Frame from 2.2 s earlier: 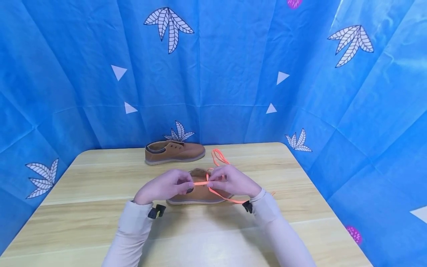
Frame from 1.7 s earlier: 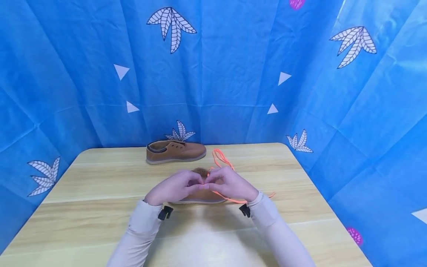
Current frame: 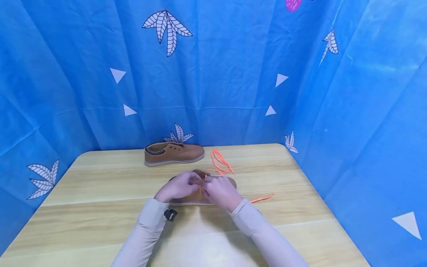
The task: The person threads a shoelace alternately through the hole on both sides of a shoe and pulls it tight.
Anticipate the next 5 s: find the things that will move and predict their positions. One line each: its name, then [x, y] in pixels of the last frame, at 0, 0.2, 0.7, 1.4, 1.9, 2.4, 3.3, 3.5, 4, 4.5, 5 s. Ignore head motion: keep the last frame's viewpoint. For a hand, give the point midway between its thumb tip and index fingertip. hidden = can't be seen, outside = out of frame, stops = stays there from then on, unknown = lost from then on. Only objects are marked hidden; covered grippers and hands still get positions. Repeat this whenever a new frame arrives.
orange shoelace: [206, 182] [206, 183] [205, 190] [212, 192] [208, 188] [205, 184] [204, 184] [204, 185] [204, 187] [206, 191] [206, 191]
left hand: [198, 185] [198, 185] [200, 184] [198, 180] [190, 159] [181, 143] [167, 180] [174, 174] [190, 185] stops
right hand: [203, 192] [201, 190] [204, 187] [214, 191] [215, 190] [215, 190] [215, 190] [213, 184] [203, 191] [213, 207] [218, 207]

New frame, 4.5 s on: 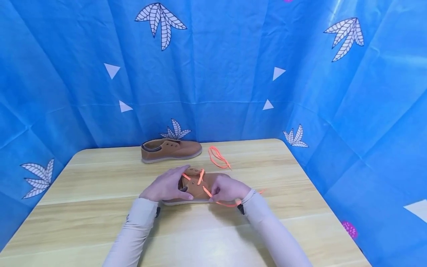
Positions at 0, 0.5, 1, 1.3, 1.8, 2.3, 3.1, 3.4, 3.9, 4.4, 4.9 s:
orange shoelace: [204, 186] [204, 186] [208, 187] [208, 183] [207, 179] [203, 175] [206, 178] [207, 180] stops
right hand: [211, 203] [216, 202] [221, 191] [227, 175] [214, 145] [198, 126] [196, 146] [198, 152] [198, 156] [197, 161] [199, 161]

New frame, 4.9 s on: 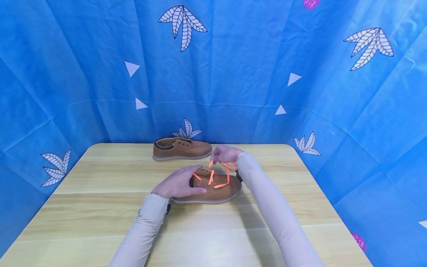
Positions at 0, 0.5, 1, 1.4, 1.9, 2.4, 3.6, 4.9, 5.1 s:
orange shoelace: [219, 182] [218, 183] [218, 181] [214, 171] [212, 163] [213, 174] [209, 173] [211, 174] [212, 175]
right hand: [209, 161] [208, 162] [207, 142] [206, 122] [200, 123] [186, 138] [199, 161] [203, 162] [205, 164]

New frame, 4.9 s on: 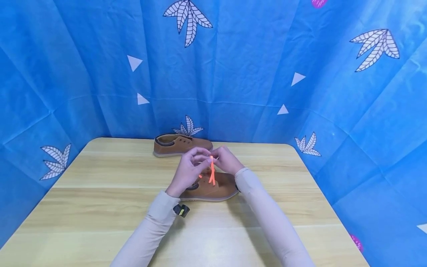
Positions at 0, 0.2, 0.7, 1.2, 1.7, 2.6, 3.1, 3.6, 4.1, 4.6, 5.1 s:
orange shoelace: [212, 172] [213, 173] [215, 179] [215, 179] [216, 178] [215, 178] [212, 181] stops
left hand: [208, 157] [210, 158] [200, 167] [206, 174] [209, 178] [208, 181] [204, 215] [199, 239] [187, 224] [206, 173] [210, 175]
right hand: [204, 160] [206, 161] [207, 161] [205, 165] [206, 169] [219, 187] [222, 186] [222, 186] [221, 184] [208, 172] [211, 173]

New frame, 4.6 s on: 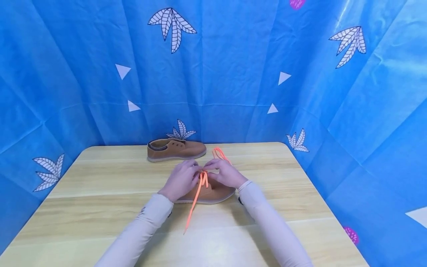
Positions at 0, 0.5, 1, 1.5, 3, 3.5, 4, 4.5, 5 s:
left hand: [199, 174] [204, 176] [196, 179] [194, 213] unknown
right hand: [201, 173] [204, 174] [208, 175] [213, 187] [213, 186] [201, 187] [194, 218] [191, 222] [190, 166]

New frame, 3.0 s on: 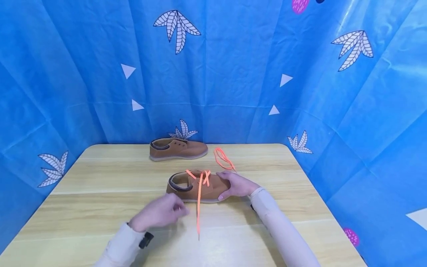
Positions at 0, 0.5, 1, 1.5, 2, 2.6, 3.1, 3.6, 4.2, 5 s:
right hand: [214, 186] [202, 187] [194, 217] [192, 220] [191, 165] [200, 174] [199, 175] [199, 176] [198, 176] [199, 180]

